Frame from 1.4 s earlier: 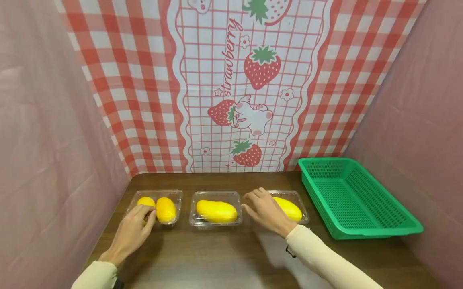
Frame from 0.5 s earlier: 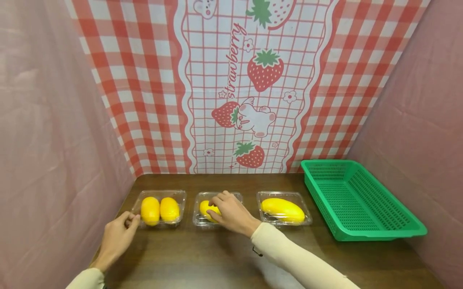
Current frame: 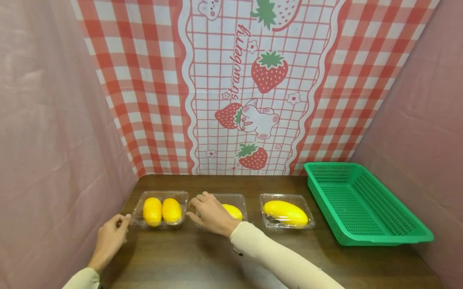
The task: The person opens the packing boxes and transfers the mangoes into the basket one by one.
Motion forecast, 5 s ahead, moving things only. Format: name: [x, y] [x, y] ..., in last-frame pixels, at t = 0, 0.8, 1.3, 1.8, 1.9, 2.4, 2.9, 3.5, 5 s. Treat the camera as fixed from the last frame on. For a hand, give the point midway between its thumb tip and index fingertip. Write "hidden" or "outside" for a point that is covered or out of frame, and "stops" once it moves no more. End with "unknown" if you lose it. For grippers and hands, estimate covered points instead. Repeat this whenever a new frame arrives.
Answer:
right hand: [193, 210] [154, 218] [148, 220] [145, 223] [143, 224] [140, 225] [138, 222] [139, 221] [142, 220]

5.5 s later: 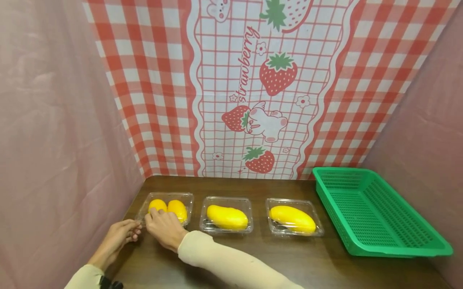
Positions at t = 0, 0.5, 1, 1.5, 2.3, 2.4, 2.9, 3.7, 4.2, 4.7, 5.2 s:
right hand: [158, 219] [172, 220] [179, 220] [179, 218] [178, 219] [178, 219] [179, 220] [175, 205] [183, 193] [187, 186] [192, 179]

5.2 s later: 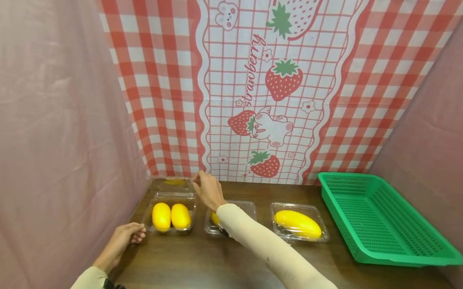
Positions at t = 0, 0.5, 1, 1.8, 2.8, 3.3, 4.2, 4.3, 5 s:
right hand: [198, 181] [199, 178] [202, 186] [206, 195] [204, 198] [207, 197] [184, 220] [182, 221] [178, 224]

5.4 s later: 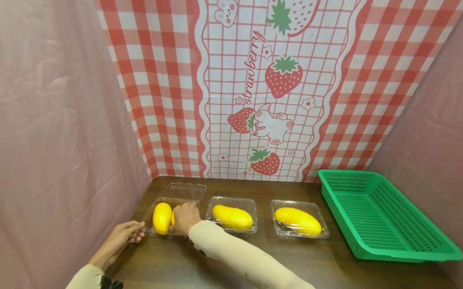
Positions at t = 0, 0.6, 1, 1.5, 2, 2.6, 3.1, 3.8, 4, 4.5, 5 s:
small yellow mango: [179, 218] [181, 214] [182, 211] [183, 206] [184, 201] [189, 197] [195, 196] [207, 193] [212, 192] [221, 191] [229, 191]
right hand: [180, 224] [183, 219] [186, 219] [191, 210] [192, 202] [197, 198] [202, 197] [215, 194] [218, 193] [228, 192] [236, 192]

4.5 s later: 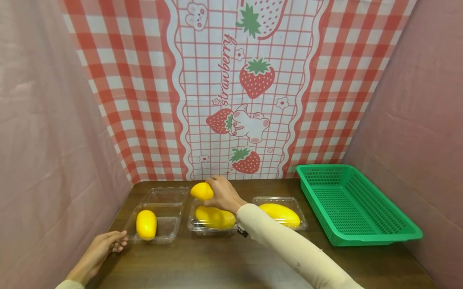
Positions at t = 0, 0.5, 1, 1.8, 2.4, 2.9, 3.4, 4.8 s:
small yellow mango: [203, 191] [210, 191] [220, 190] [238, 188] [246, 190] [256, 188] [267, 187] [299, 187]
right hand: [209, 192] [217, 191] [227, 190] [244, 189] [252, 189] [262, 189] [272, 187] [305, 187]

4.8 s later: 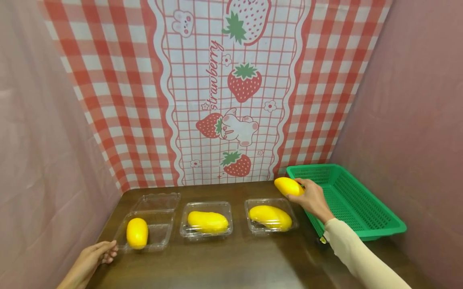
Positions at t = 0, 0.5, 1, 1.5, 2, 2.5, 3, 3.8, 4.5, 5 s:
small yellow mango: [289, 187] [305, 187] [319, 190] [330, 193] [343, 198] [353, 202] [360, 207] [361, 215] [357, 218] [357, 218]
right hand: [294, 186] [309, 188] [323, 190] [335, 193] [348, 197] [359, 202] [366, 206] [366, 217] unknown

